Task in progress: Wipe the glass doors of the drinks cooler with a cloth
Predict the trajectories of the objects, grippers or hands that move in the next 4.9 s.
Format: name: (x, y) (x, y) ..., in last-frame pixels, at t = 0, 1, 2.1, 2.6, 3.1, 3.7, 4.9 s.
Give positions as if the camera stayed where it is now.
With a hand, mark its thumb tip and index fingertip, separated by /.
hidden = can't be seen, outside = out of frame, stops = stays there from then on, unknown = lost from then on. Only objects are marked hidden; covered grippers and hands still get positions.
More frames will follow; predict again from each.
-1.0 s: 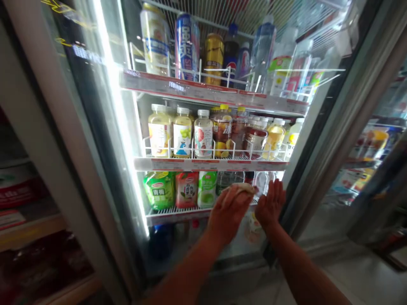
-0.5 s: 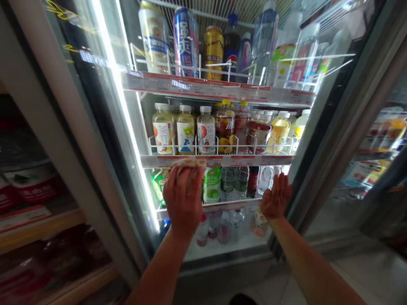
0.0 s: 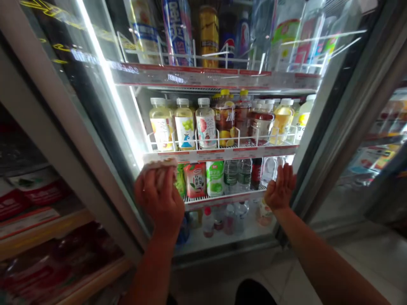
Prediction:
crumpled beige cloth: (159, 167) (210, 216) (229, 180) (212, 175) (200, 170) (184, 197) (254, 176)
left hand: (177, 185)/(177, 171) (215, 223)/(223, 212) (177, 206)/(174, 191) (178, 208)/(175, 192) (179, 207)/(175, 192) (179, 207)/(175, 191) (175, 207)/(167, 193)
right hand: (271, 182)/(280, 167) (271, 182)/(281, 167) (233, 195)/(224, 187) (211, 193)/(202, 185) (199, 186)/(191, 177) (194, 200)/(180, 193) (251, 188)/(252, 179)

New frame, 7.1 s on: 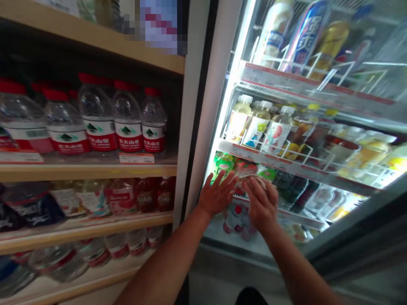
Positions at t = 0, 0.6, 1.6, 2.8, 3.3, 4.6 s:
crumpled beige cloth: (252, 181) (319, 179) (359, 203) (285, 162) (285, 180) (281, 194)
right hand: (260, 189)/(255, 178) (304, 193)/(310, 184) (343, 208)/(355, 200) (274, 176)/(275, 164) (275, 194)/(277, 182) (278, 208)/(279, 199)

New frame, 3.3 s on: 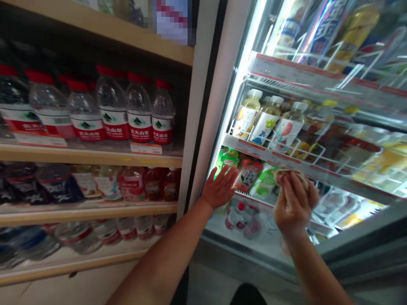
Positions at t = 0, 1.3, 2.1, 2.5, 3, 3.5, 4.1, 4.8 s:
crumpled beige cloth: (290, 179) (286, 193) (272, 173) (278, 169) (289, 173) (297, 187) (270, 170) (299, 180)
right hand: (279, 192)/(282, 180) (281, 207)/(283, 197) (269, 189)/(268, 176) (270, 185)/(270, 171) (280, 186)/(284, 174) (288, 196)/(296, 187) (265, 184)/(265, 172) (293, 191)/(296, 180)

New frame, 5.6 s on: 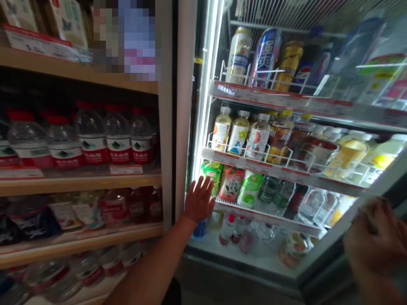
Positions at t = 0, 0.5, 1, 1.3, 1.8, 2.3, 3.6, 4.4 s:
crumpled beige cloth: (372, 209) (300, 173) (231, 177) (242, 163) (245, 182) (270, 199) (305, 238) (221, 217)
right hand: (350, 215)/(363, 206) (288, 188)/(301, 176) (237, 188)/(227, 176) (241, 184)/(233, 171) (252, 195)/(244, 182) (279, 208)/(274, 197) (303, 239)/(306, 230) (230, 223)/(219, 214)

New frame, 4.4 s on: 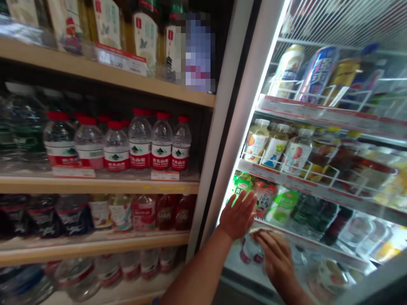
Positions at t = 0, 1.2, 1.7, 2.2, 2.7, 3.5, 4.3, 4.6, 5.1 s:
crumpled beige cloth: (261, 234) (267, 205) (323, 206) (389, 227) outside outside (321, 198) (281, 193) (291, 199)
left hand: (253, 214)/(255, 198) (253, 213)/(255, 197) (251, 210)/(255, 196) (251, 207)/(257, 195) (250, 206)/(255, 194) (252, 208)/(257, 195) (253, 211)/(256, 195) stops
right hand: (271, 241)/(261, 231) (276, 214)/(268, 201) (316, 220)/(322, 209) (370, 240)/(385, 231) outside outside (314, 216)/(314, 204) (284, 206)/(277, 194) (289, 217)/(286, 206)

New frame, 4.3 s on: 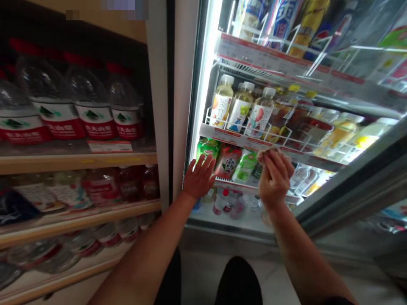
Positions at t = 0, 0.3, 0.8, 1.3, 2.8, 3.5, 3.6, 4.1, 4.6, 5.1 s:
crumpled beige cloth: (267, 157) (234, 155) (244, 161) (221, 188) (308, 202) (308, 197) (303, 197) (256, 175) (228, 154) (239, 155)
right hand: (261, 172)/(260, 162) (237, 167)/(228, 156) (242, 176)/(237, 167) (218, 200)/(209, 194) (300, 205)/(304, 200) (306, 197)/(313, 191) (299, 195)/(305, 189) (255, 184)/(252, 175) (231, 169)/(225, 156) (243, 162)/(239, 147)

